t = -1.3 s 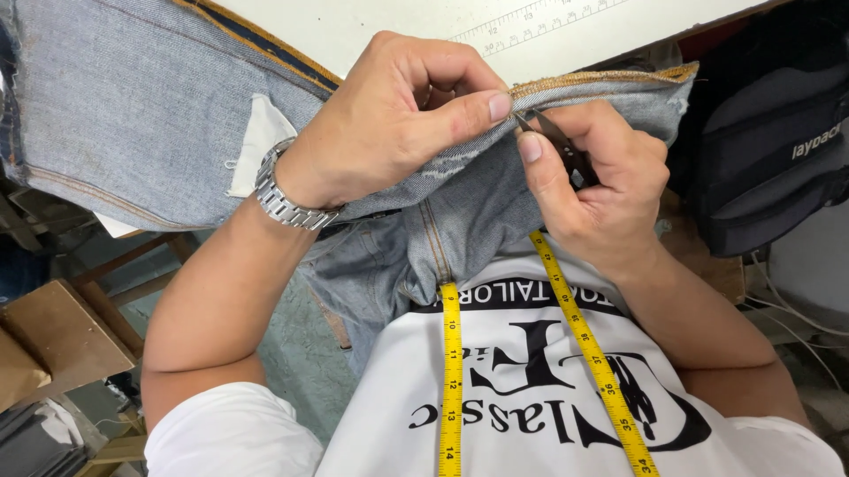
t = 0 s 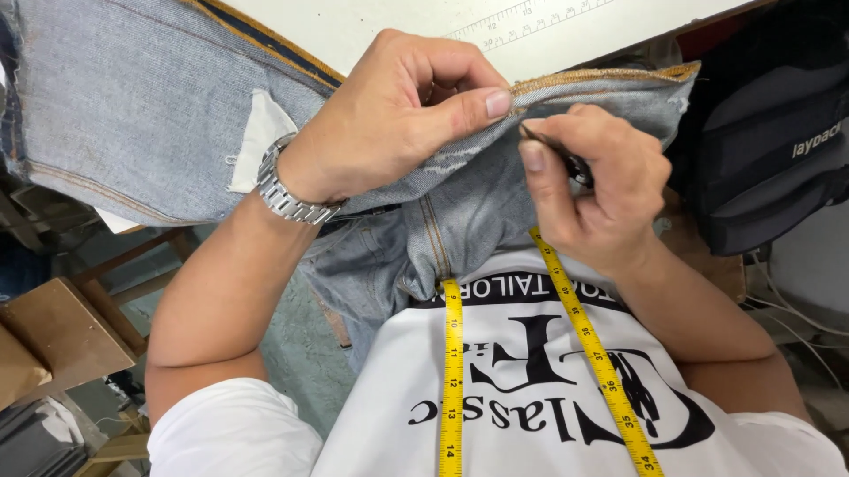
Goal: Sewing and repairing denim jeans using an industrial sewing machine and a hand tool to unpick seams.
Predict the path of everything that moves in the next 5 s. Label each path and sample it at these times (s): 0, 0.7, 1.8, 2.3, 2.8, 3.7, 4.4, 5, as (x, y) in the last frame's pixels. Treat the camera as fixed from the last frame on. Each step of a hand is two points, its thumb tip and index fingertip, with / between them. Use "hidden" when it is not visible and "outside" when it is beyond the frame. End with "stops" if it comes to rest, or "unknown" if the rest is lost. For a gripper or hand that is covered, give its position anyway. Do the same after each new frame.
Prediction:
inside-out blue denim jeans: (444, 205) (436, 202) (402, 198) (403, 200) (403, 204) (402, 205) (414, 199) (369, 171)
black thread snips: (565, 156) (551, 201) (534, 144) (533, 142) (531, 143) (542, 147) (741, 1) (662, 121)
left hand: (512, 101)/(505, 122) (496, 77)/(483, 104) (491, 76)/(455, 118) (492, 78)/(465, 122) (497, 89)/(474, 125) (496, 94)/(471, 129) (485, 80)/(467, 105) (514, 252)/(471, 247)
right hand: (531, 144)/(532, 131) (512, 207)/(517, 209) (501, 134)/(512, 120) (500, 132)/(513, 125) (495, 133)/(512, 135) (504, 134)/(520, 134) (728, 33)/(726, 35) (573, 124)/(543, 146)

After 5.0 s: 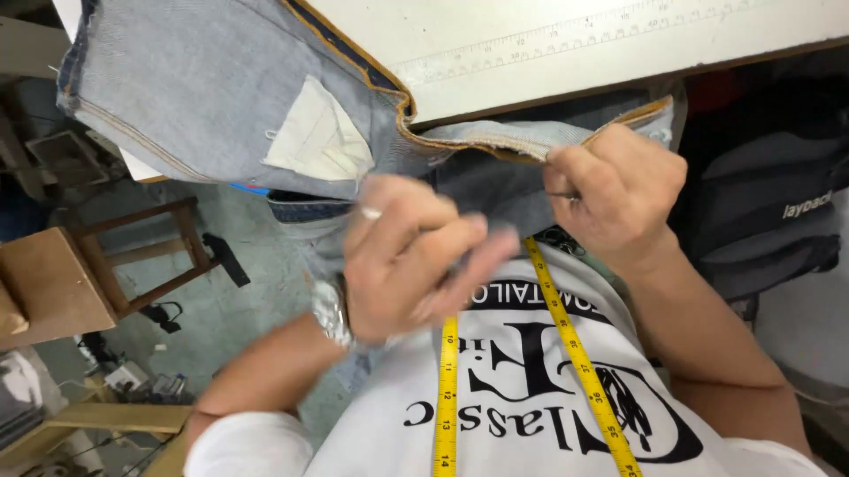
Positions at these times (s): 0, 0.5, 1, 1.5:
inside-out blue denim jeans: (391, 156) (403, 179) (403, 181) (396, 186)
black thread snips: (663, 153) (597, 229) (573, 233) (593, 224)
left hand: (516, 242)/(479, 229) (499, 194)/(501, 194) (503, 210)/(505, 207) (497, 216)/(496, 211)
right hand: (584, 142)/(554, 156) (567, 206)/(562, 187) (528, 207)/(537, 197) (522, 212)/(544, 188)

